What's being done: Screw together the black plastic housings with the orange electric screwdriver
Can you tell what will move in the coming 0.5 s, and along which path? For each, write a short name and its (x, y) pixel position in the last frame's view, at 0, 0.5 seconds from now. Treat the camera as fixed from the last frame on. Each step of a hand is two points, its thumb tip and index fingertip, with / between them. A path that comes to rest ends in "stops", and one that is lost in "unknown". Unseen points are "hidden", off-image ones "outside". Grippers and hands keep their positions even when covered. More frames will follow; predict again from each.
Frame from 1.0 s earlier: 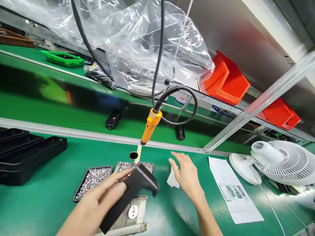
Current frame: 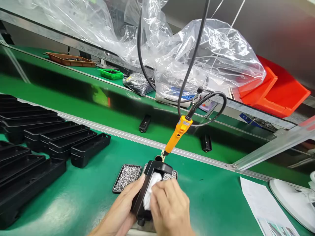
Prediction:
white wiping cloth: (152, 189) (159, 195)
right hand: (156, 192)/(151, 196) (161, 182)/(163, 184)

